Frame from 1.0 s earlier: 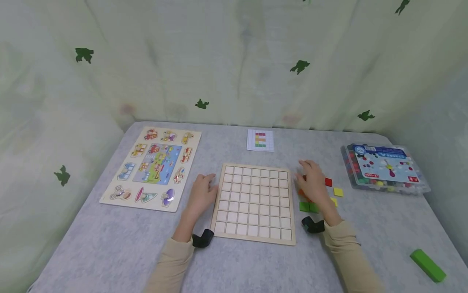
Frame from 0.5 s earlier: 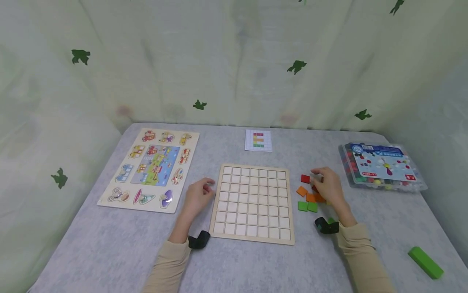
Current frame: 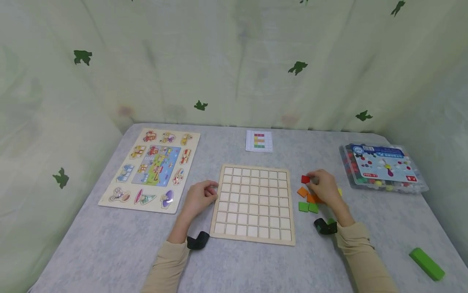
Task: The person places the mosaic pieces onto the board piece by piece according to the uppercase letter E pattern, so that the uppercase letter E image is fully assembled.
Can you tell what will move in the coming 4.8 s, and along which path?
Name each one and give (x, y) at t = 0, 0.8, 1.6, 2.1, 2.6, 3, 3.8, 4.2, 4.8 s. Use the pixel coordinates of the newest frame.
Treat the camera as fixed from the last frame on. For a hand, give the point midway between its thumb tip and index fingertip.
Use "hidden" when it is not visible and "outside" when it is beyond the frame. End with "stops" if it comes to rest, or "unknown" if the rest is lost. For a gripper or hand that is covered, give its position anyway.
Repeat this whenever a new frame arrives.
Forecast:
red square tile: (305, 179) (296, 175) (258, 180) (255, 180) stops
right hand: (300, 179) (290, 176) (251, 181) (248, 181) (245, 180) (263, 178) (313, 182) (314, 186) (309, 188)

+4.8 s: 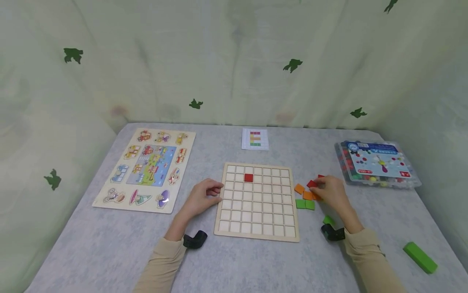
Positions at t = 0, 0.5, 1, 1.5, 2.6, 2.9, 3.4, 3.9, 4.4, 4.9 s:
red square tile: (312, 184) (297, 178) (272, 176) (262, 178) (258, 179) stops
right hand: (305, 186) (291, 179) (264, 177) (254, 178) (253, 177) (267, 177) (299, 176) (319, 179) stops

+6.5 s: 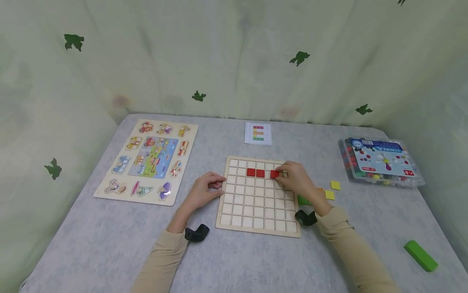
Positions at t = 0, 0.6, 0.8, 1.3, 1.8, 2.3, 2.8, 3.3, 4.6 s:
yellow square tile: (330, 195) (330, 195) (330, 195) (330, 195) (330, 195) (330, 195) (330, 195) (328, 193) (263, 177)
right hand: (269, 175) (264, 174) (263, 174) (276, 174) (309, 182) (327, 189) (325, 193) (321, 193) (257, 178)

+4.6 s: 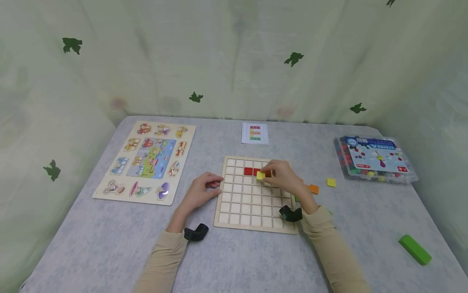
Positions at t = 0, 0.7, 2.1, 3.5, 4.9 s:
yellow square tile: (260, 176) (251, 179) stops
orange square tile: (298, 182) (298, 182) hidden (297, 182) (258, 188)
right hand: (254, 177) (244, 180) (269, 176) (292, 181) (250, 188)

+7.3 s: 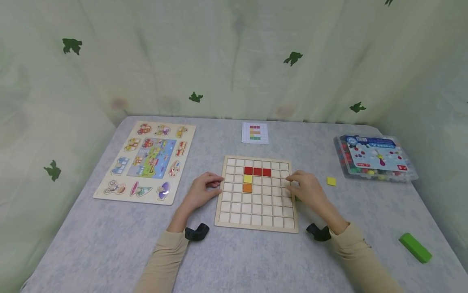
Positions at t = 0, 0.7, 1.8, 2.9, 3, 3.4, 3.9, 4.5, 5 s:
orange square tile: (306, 187) (305, 187) (304, 186) (272, 185) (269, 186) (260, 188) stops
right hand: (279, 183) (300, 186) (297, 185) (263, 185) (260, 186) (251, 189) (250, 189) (249, 189) (268, 187)

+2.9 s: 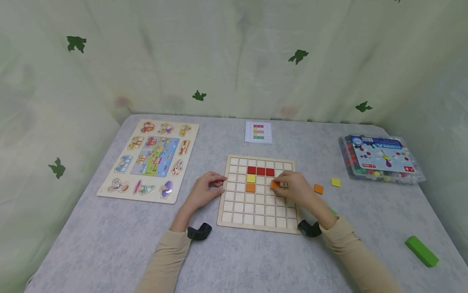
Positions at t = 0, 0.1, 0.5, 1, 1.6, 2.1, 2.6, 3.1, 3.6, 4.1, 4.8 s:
orange square tile: (275, 185) (272, 186) (263, 188) stops
orange square tile: (318, 189) (318, 189) (318, 189) (318, 189) (318, 189) (318, 189) (318, 188) (318, 188) (318, 188) (317, 187) (297, 187)
right hand: (267, 185) (263, 186) (254, 188) (253, 188) (252, 188) (271, 187) (295, 186) (311, 189) (312, 189) (311, 187) (290, 187)

